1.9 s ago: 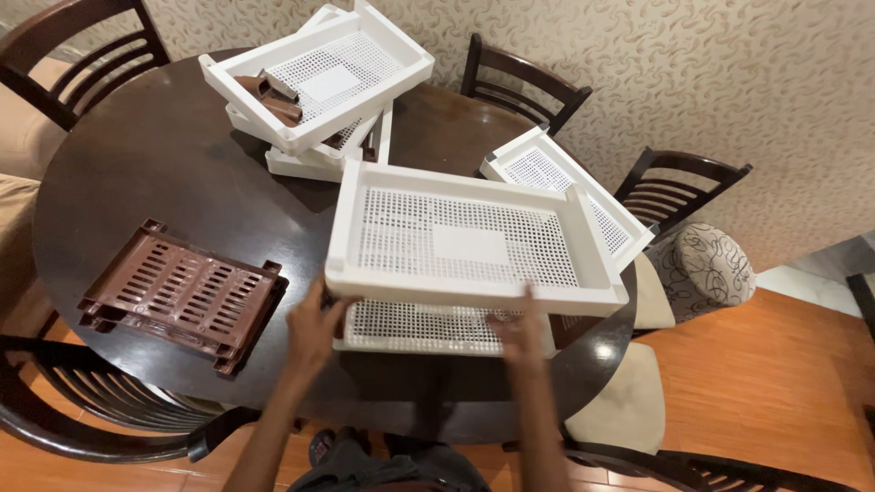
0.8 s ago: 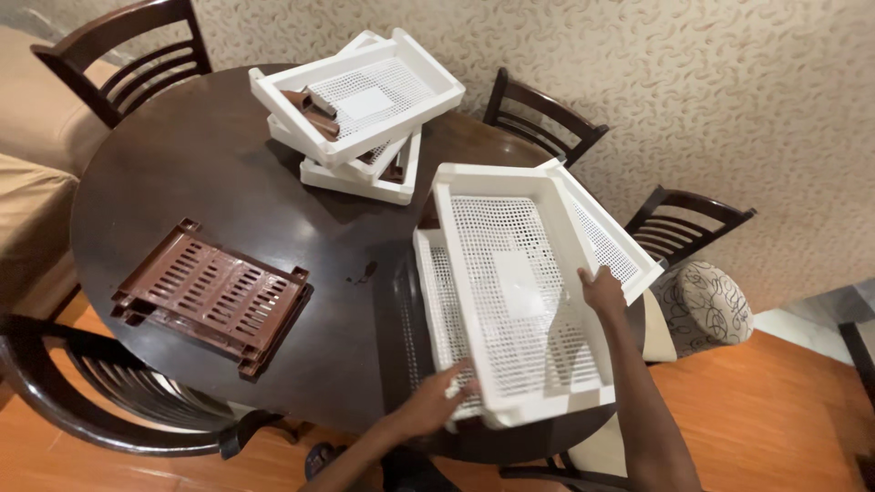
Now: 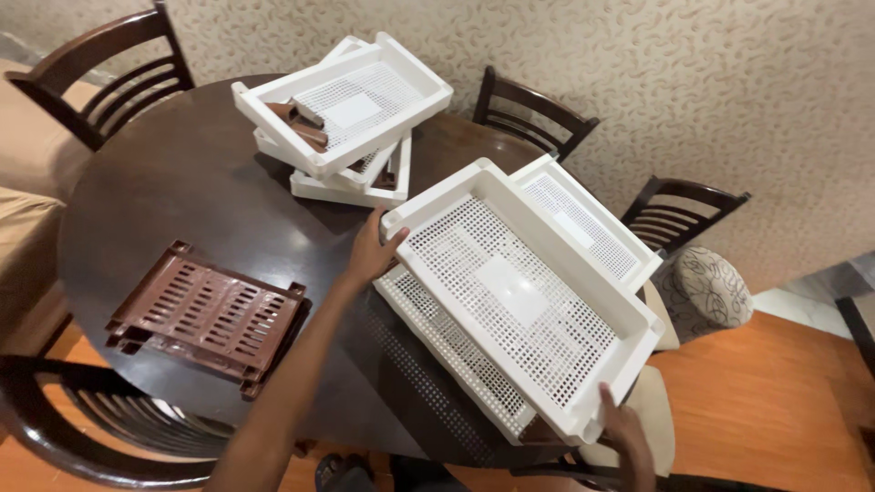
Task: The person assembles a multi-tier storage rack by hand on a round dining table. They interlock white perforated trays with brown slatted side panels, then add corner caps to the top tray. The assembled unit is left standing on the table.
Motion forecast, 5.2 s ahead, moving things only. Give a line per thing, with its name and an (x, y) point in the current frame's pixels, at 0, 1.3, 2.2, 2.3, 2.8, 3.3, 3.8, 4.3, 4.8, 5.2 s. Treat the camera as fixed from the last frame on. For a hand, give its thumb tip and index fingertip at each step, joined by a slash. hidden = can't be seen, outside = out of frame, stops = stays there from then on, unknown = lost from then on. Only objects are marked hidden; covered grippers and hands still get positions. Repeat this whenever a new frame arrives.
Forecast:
two-tier rack of white perforated trays: (509, 298) (503, 283) (503, 283) (503, 283) (503, 283) (503, 283) (503, 283) (513, 292) (513, 288) (524, 284)
brown slatted side panel: (209, 310) (209, 323) (208, 322) (211, 302) (197, 208) (330, 179) (474, 156) (448, 212) (445, 224) (442, 226)
left hand: (402, 230)/(379, 202) (250, 382)/(199, 392) (218, 346)/(206, 346) (211, 336)/(198, 330) (180, 278)/(191, 275) (304, 228)/(298, 213) (457, 205)/(447, 178) (378, 301)/(355, 246) (368, 295)/(374, 256) (365, 295)/(366, 252)
right hand: (600, 382)/(605, 412) (367, 349)/(372, 334) (276, 368)/(268, 363) (267, 366)/(256, 361) (369, 289)/(356, 283) (393, 319)/(425, 246) (410, 250)/(421, 228) (405, 273)/(417, 250) (410, 278)/(416, 276) (406, 280)/(416, 277)

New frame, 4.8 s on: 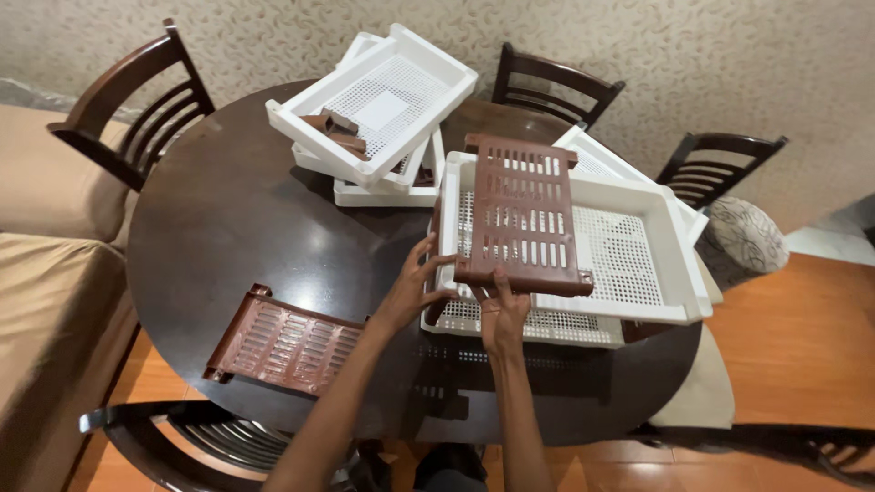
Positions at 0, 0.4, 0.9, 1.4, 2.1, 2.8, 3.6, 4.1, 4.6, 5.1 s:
two-tier rack of white perforated trays: (567, 260) (578, 254) (582, 252) (571, 255) (567, 253) (572, 251) (560, 256) (559, 259) (574, 239) (584, 242)
brown slatted side panel: (522, 215) (519, 217) (521, 198) (513, 210) (488, 187) (493, 186) (463, 182) (459, 190) (531, 263) (640, 331)
left hand: (456, 295)/(455, 256) (455, 296)/(447, 254) (455, 296)/(441, 252) (453, 297)/(439, 245) (454, 298)/(435, 240) (457, 301)/(430, 245) (453, 290)/(430, 250) (454, 306)/(443, 266) (482, 330)/(466, 289) (497, 343)/(522, 283)
right hand: (496, 273)/(496, 269) (489, 274)/(495, 269) (468, 279)/(480, 269) (445, 293)/(455, 280) (447, 277)/(455, 274) (453, 275)/(463, 268) (442, 273)/(450, 270) (440, 285)/(447, 276) (553, 362)/(559, 355) (695, 406)/(695, 377)

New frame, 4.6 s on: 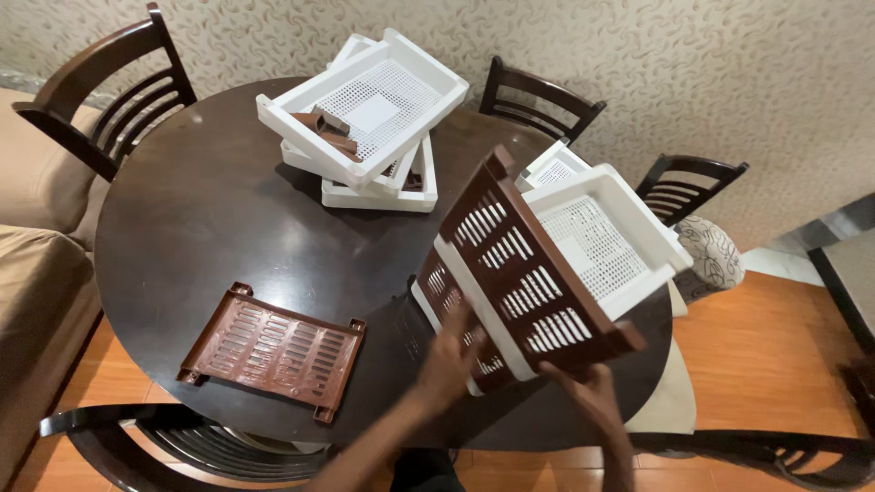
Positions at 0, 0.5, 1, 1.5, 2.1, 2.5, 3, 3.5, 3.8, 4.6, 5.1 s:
two-tier rack of white perforated trays: (561, 253) (568, 257) (565, 264) (562, 253) (563, 252) (566, 254) (572, 248) (569, 249) (572, 247) (591, 234) (591, 234)
brown slatted side panel: (526, 271) (626, 340) (677, 347) (720, 326) (723, 335) (723, 339) (731, 341) (727, 327) (723, 327) (675, 327) (676, 330)
left hand: (482, 333)/(467, 292) (493, 347)/(519, 289) (574, 392)/(589, 348) (597, 376)/(616, 354) (597, 376)/(613, 355) (616, 383)/(621, 354) (631, 389)/(651, 347) (626, 385)/(633, 335) (624, 380)/(625, 347) (644, 348)/(650, 281) (665, 295)/(667, 302)
right hand: (546, 367)/(551, 361) (678, 411)/(677, 384) (707, 384)/(695, 372) (659, 353)/(661, 369) (665, 368)/(642, 370) (661, 371)/(652, 371) (669, 372)/(658, 371) (681, 347)/(727, 358) (710, 340)/(722, 342) (831, 327)/(804, 306) (798, 303)/(779, 317)

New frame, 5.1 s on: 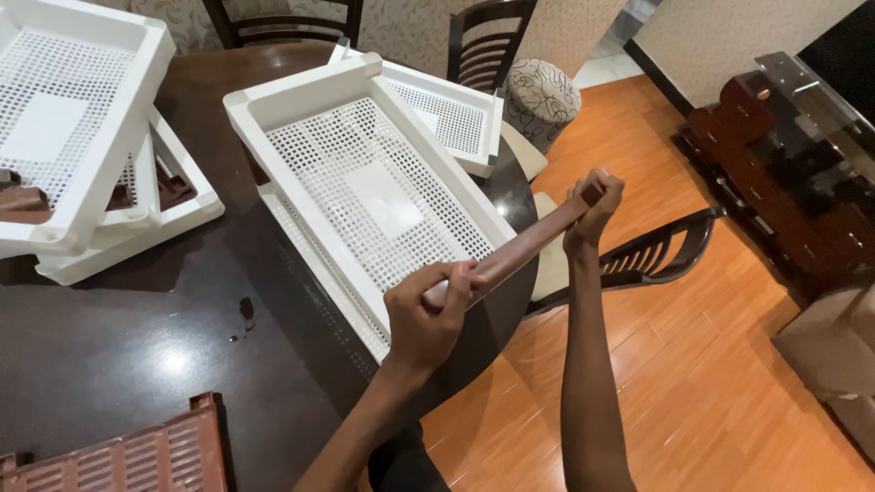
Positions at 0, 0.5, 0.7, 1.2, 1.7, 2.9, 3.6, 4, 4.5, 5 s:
two-tier rack of white perforated trays: (379, 205) (382, 208) (371, 225) (361, 236) (378, 230) (417, 206) stops
brown slatted side panel: (520, 249) (531, 239) (550, 226) (549, 203) (551, 192) (533, 154) stops
brown slatted side panel: (123, 462) (123, 462) (123, 462) (123, 462) (123, 462) outside outside (268, 413) (265, 277) (319, 276)
left hand: (464, 264)/(474, 265) (492, 283)/(494, 271) (544, 306)/(529, 256) (226, 223)/(176, 195) (190, 236)/(160, 214) outside outside (72, 422)/(59, 365) (3, 347)/(23, 325) (114, 338)/(162, 320)
right hand: (611, 171)/(601, 192) (605, 170)/(592, 192) (608, 145)/(583, 156) (591, 273)/(555, 265) (537, 281)/(523, 272) outside (214, 432)/(179, 412) (281, 269)/(253, 260) (502, 254)/(444, 240) (416, 279)/(402, 278)

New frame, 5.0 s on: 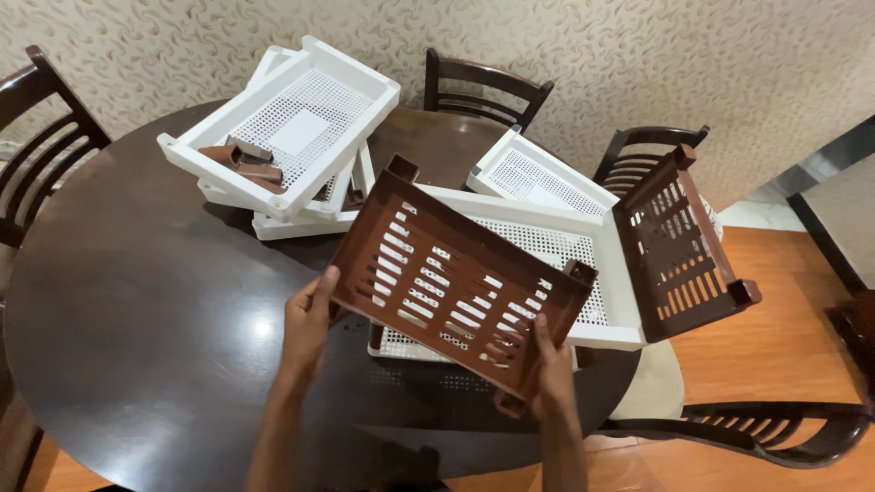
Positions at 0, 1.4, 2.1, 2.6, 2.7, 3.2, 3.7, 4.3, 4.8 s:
two-tier rack of white perforated trays: (526, 260) (498, 278) (491, 277) (491, 281) (490, 282) (497, 276) (491, 274) (494, 282) (513, 290)
brown slatted side panel: (458, 287) (446, 210) (445, 247) (428, 232) (435, 238) (426, 228) (430, 222) (425, 215) (412, 193)
left hand: (332, 272)/(351, 274) (381, 234)/(370, 200) (393, 328)/(385, 290) (391, 329)/(382, 291) (392, 329)/(382, 290) (393, 331)/(382, 290) (386, 328)/(373, 283) (380, 332)/(373, 295) (380, 313)/(371, 292)
right hand: (540, 317)/(522, 314) (448, 281)/(452, 262) (449, 297)/(454, 276) (425, 289)/(454, 270) (428, 289)/(453, 272) (406, 294)/(424, 275) (399, 297)/(403, 290) (378, 303)/(383, 288) (368, 309)/(371, 297)

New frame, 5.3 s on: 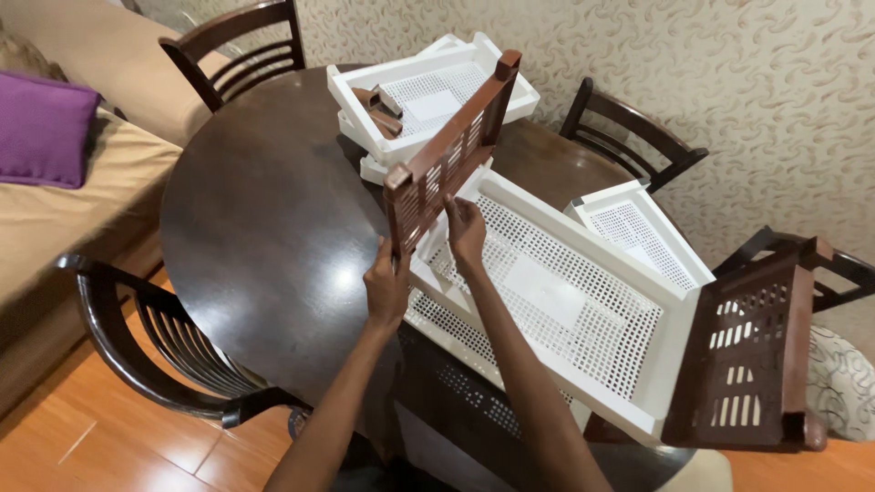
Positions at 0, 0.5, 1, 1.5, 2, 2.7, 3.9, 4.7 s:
two-tier rack of white perforated trays: (539, 301) (542, 300) (543, 293) (534, 289) (527, 288) (535, 288) (510, 287) (503, 279)
brown slatted side panel: (444, 157) (456, 164) (458, 168) (460, 168) (454, 170) (450, 154) (473, 381) (376, 212)
left hand: (405, 246)/(400, 237) (408, 253)/(399, 240) (410, 254)/(405, 240) (409, 253)/(406, 243) (405, 250)/(400, 239) (425, 237)/(402, 226) (358, 292)/(373, 283) (383, 343)/(357, 279)
right hand: (448, 198)/(451, 202) (440, 208)/(468, 210) (441, 210)/(465, 213) (499, 144)/(496, 136) (492, 149)/(488, 142) (704, 406)/(759, 443) outside (546, 424)/(551, 420)

